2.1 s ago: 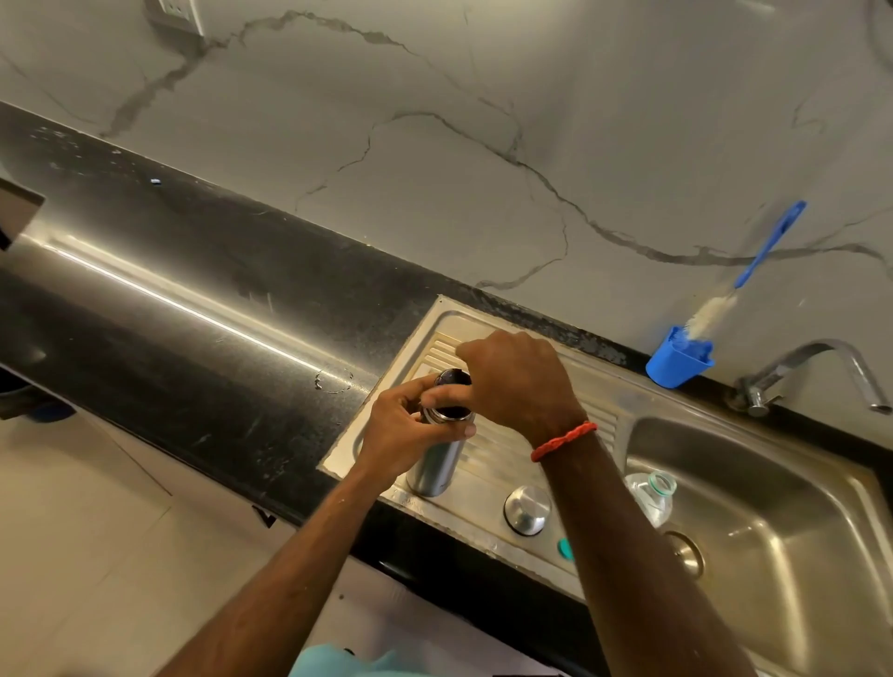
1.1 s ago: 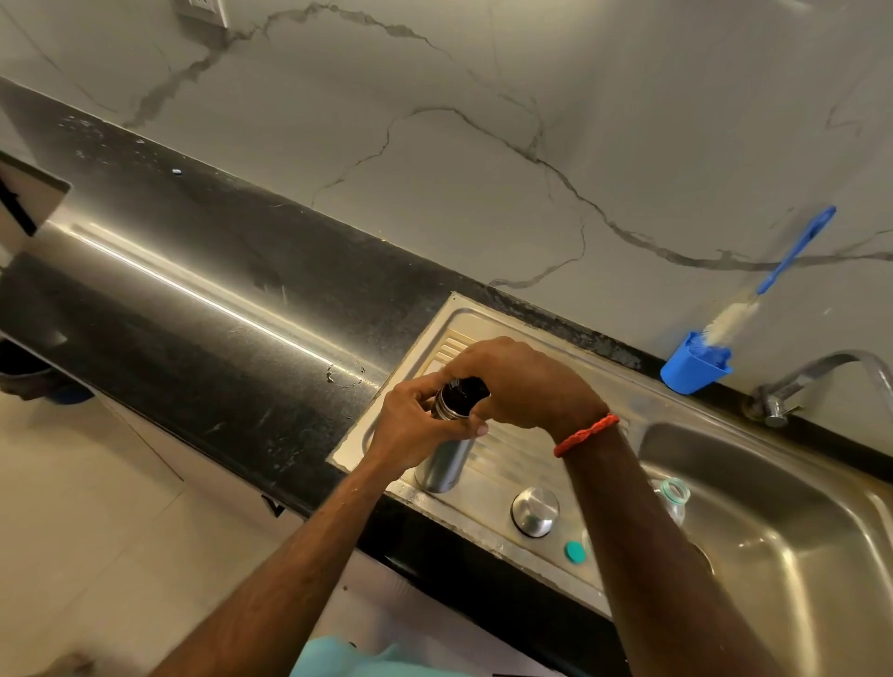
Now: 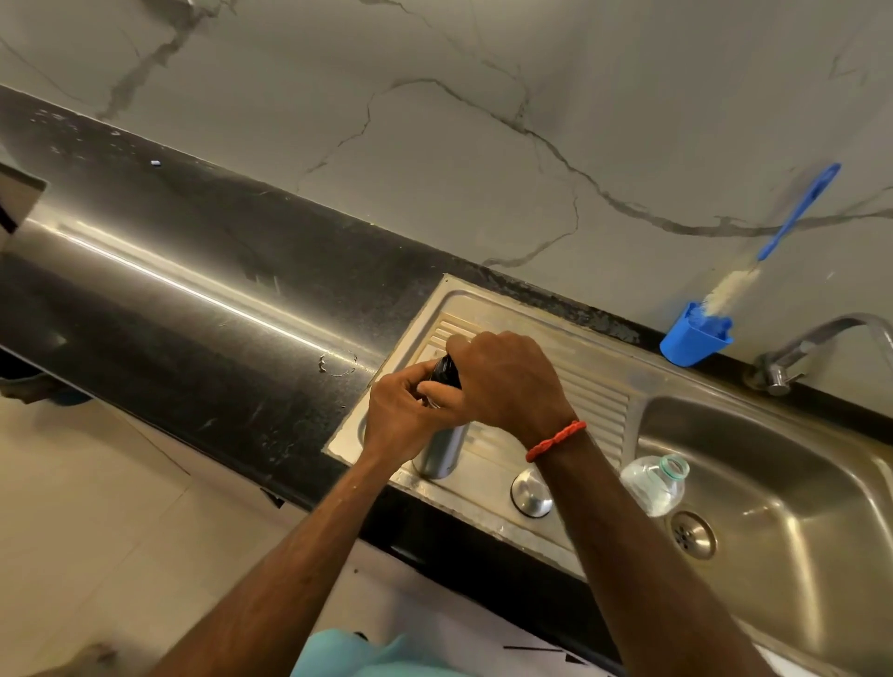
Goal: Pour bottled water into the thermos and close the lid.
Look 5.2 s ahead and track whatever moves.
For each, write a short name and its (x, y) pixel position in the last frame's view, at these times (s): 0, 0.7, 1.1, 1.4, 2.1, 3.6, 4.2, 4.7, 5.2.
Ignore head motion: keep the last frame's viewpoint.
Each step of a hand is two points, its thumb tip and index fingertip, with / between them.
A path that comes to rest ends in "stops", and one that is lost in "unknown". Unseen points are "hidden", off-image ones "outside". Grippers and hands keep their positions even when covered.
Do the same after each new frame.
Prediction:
steel thermos cup lid: (532, 491) (532, 491) (532, 491) (532, 491) (509, 367) (448, 380) (442, 383) (448, 389) (451, 380)
left hand: (472, 401)/(458, 381) (470, 401)/(450, 384) (482, 407)/(448, 375) (481, 413)/(447, 374) (482, 416)/(448, 364) (484, 416)/(447, 362) (483, 417)/(448, 372) (484, 417)/(447, 361) (484, 417)/(445, 361)
right hand: (419, 376)/(454, 356) (419, 372)/(463, 365) (437, 361)/(468, 361) (531, 483)/(526, 442) (501, 401)/(491, 344) (436, 397)/(427, 352) (436, 400)/(426, 351) (442, 407)/(425, 372) (436, 392)/(427, 359)

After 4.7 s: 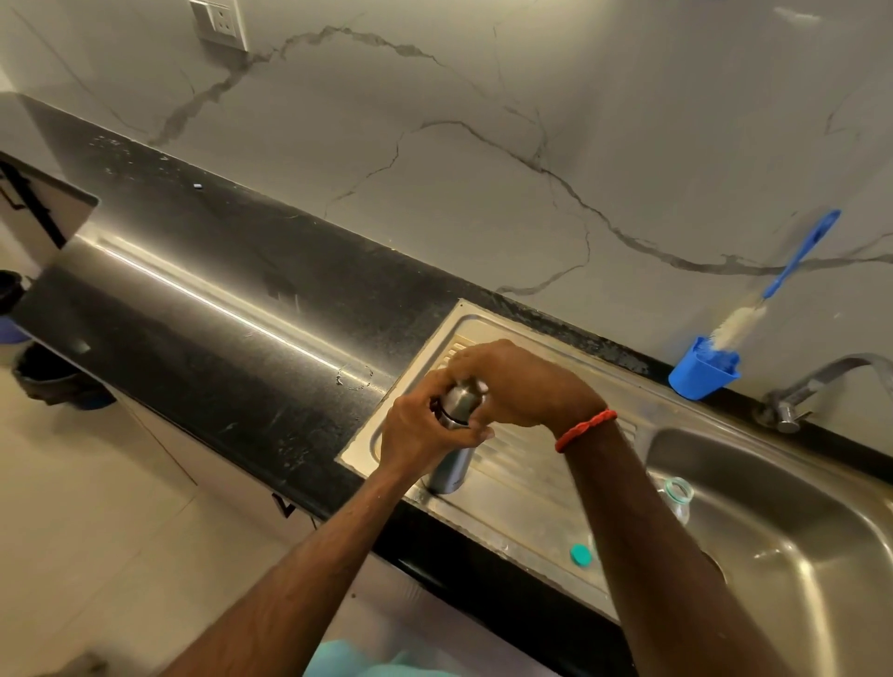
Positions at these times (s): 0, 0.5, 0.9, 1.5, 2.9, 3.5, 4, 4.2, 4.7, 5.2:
clear plastic water bottle: (671, 505) (671, 505) (671, 505) hidden (658, 519) (618, 443) (604, 446) (605, 446) (613, 450) (629, 449)
teal bottle cap: (580, 554) (580, 554) (580, 554) (580, 554) (580, 554) (580, 554) (582, 537) (627, 473) (647, 429) (660, 424)
left hand: (495, 430)/(461, 376) (494, 430)/(459, 376) (493, 432)/(460, 378) (474, 413)/(449, 393) (678, 567)/(679, 471) (639, 475)/(636, 411) (629, 482)/(618, 415) (627, 480)/(616, 414) (643, 477)/(624, 419) (665, 476)/(644, 413)
right hand: (456, 417)/(440, 384) (450, 402)/(443, 371) (464, 417)/(440, 388) (428, 397)/(441, 381) (725, 450)/(739, 437) (600, 529)/(601, 508) (587, 542)/(584, 522) (628, 481)/(625, 459) (655, 440)/(637, 411) (662, 437)/(647, 407)

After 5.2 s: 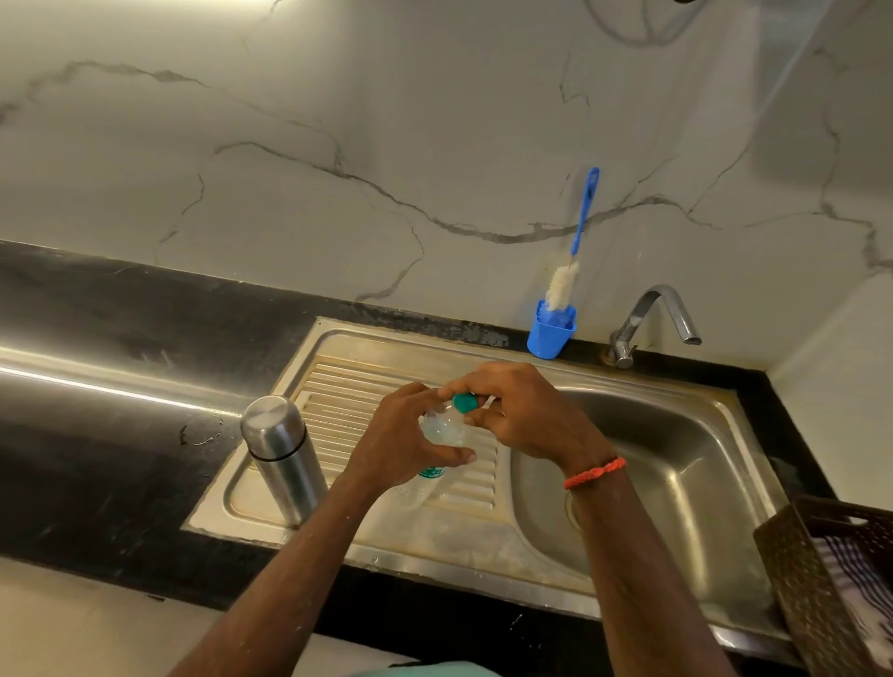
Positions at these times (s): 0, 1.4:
clear plastic water bottle: (444, 434) (434, 326)
teal bottle cap: (465, 403) (446, 296)
left hand: (477, 450)/(457, 395) (465, 407)/(442, 362)
right hand: (460, 417)/(446, 392) (440, 311)/(429, 287)

